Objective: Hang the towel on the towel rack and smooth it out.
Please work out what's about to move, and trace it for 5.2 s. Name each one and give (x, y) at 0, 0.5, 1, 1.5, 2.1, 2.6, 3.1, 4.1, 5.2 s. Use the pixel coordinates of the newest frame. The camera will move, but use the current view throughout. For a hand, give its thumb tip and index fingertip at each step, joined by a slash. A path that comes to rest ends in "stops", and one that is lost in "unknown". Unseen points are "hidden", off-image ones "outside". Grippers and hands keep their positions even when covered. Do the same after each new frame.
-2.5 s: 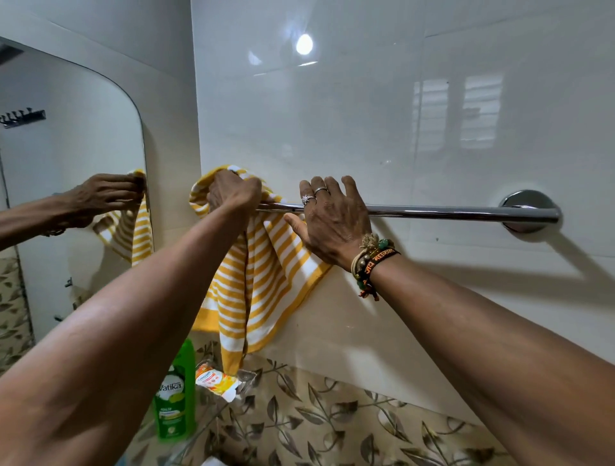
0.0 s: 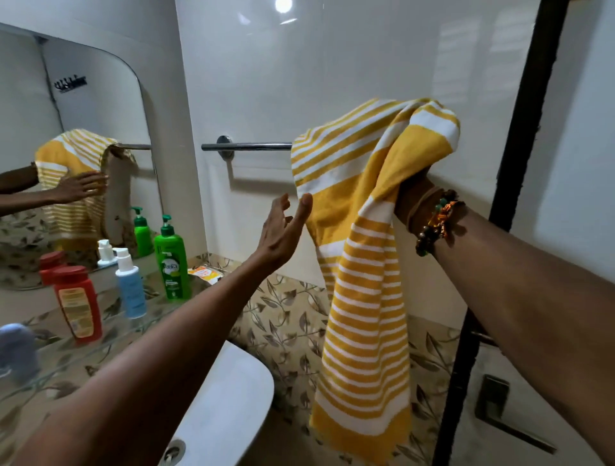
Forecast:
yellow and white striped towel: hidden hidden (415, 375) (362, 390) (388, 411) (357, 440) outside outside outside

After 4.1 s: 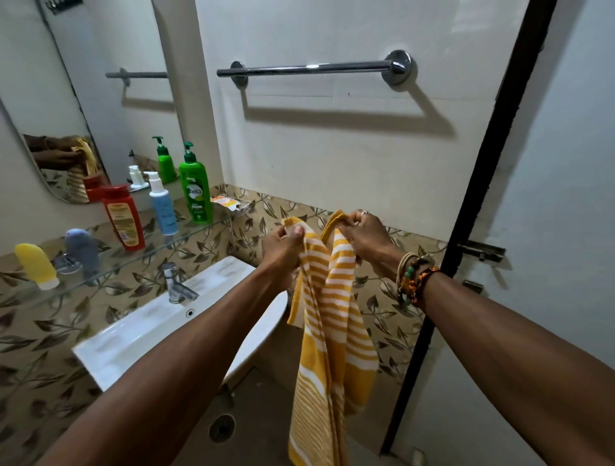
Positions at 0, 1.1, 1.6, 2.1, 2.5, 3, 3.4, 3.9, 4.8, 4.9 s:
yellow and white striped towel: (332, 341) (317, 335) (323, 359) (329, 385) (327, 379) (346, 377) (365, 341) (334, 357) (408, 345) (410, 338)
left hand: (299, 228)/(305, 230) (206, 271)/(186, 263) unknown
right hand: (340, 224)/(338, 226) (445, 225)/(459, 229) unknown

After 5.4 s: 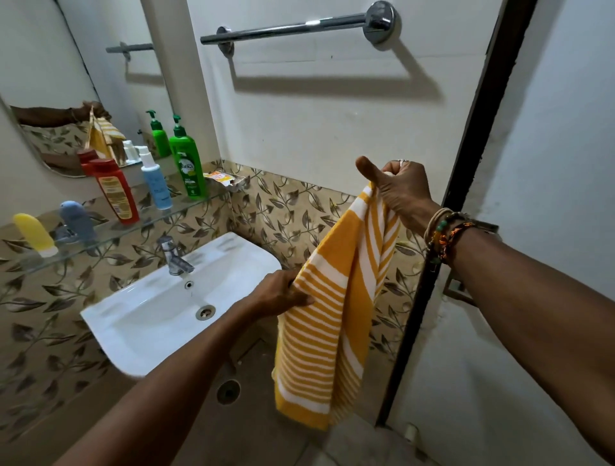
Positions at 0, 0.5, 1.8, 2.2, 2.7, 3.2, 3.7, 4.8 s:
yellow and white striped towel: (334, 307) (319, 329) (354, 344) (346, 316) (311, 331) (315, 320) (305, 302) (345, 330)
left hand: (314, 296)/(310, 285) (197, 301)/(203, 297) (333, 325)/(367, 304) (324, 281)/(330, 249) (304, 253)/(311, 227) (297, 229)/(300, 210) (298, 231)/(308, 217) (315, 232)/(324, 231)
right hand: (357, 154)/(388, 179) (379, 161)/(395, 182) (344, 182)/(353, 187) (350, 182)/(363, 186) (343, 185)/(355, 189) (326, 224)/(357, 215) (319, 246)/(319, 219) (338, 203)/(335, 217)

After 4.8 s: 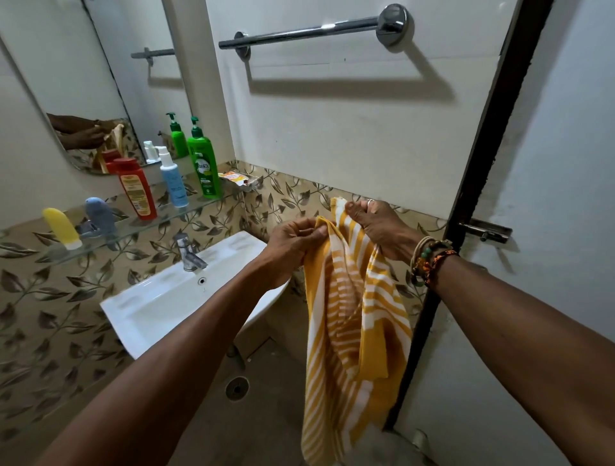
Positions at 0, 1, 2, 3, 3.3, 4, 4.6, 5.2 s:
yellow and white striped towel: (351, 327) (322, 325) (300, 283) (311, 299) (308, 300) (321, 297) (324, 296) (324, 291)
left hand: (323, 230)/(332, 229) (315, 215)/(311, 207) (250, 184)/(243, 184) (222, 227)/(217, 222) (229, 222)/(220, 216) (233, 221)/(229, 214) (235, 236)/(237, 219) (235, 223)/(239, 218)
right hand: (347, 203)/(344, 216) (332, 236)/(333, 218) (388, 266)/(390, 264) (382, 210)/(381, 204) (394, 214)/(389, 212) (384, 218)/(390, 195) (404, 200)/(406, 204) (405, 192)/(403, 197)

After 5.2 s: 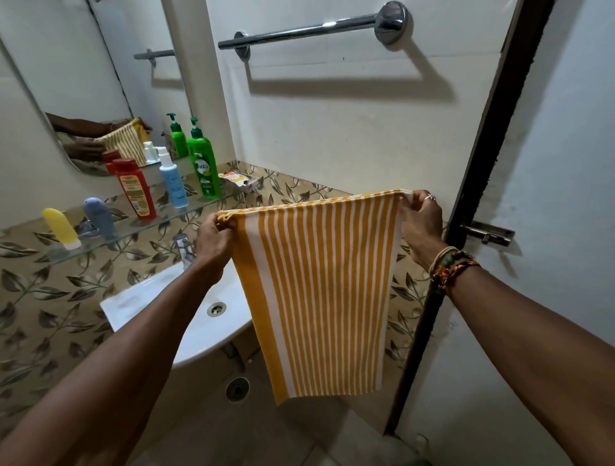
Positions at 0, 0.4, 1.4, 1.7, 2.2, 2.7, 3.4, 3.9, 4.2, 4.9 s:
yellow and white striped towel: (319, 293) (311, 294) (314, 299) (302, 338) (334, 310) (328, 307) (319, 288) (321, 272) (322, 278) (334, 285)
left hand: (230, 224)/(234, 219) (229, 200)/(227, 205) (301, 217)/(302, 219) (319, 206)/(319, 205) (333, 191)/(324, 204) (333, 233)/(334, 224) (237, 222)/(235, 221) (227, 191)/(223, 183) (222, 191)/(221, 181) (243, 190)/(238, 186)
right hand: (403, 193)/(401, 198) (406, 187)/(407, 193) (361, 214)/(371, 216) (315, 239)/(324, 215) (327, 216)/(311, 218) (337, 192)/(329, 201) (378, 189)/(385, 211) (403, 185)/(403, 197) (405, 201)/(401, 197) (421, 201)/(423, 194)

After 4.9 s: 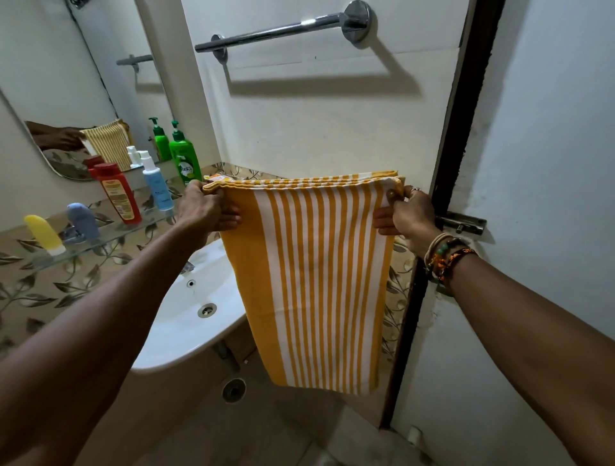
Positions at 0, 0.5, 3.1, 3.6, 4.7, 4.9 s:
yellow and white striped towel: (312, 279) (305, 263) (310, 290) (317, 319) (286, 299) (288, 299)
left hand: (219, 189)/(214, 186) (223, 200)/(207, 190) (223, 169)/(216, 178) (303, 270)/(301, 261) (285, 244)/(283, 228) (284, 245)/(283, 228)
right hand: (393, 194)/(396, 187) (364, 183)/(356, 179) (344, 252)/(341, 263) (314, 273)/(311, 268) (331, 307)/(332, 278) (329, 302)/(334, 274)

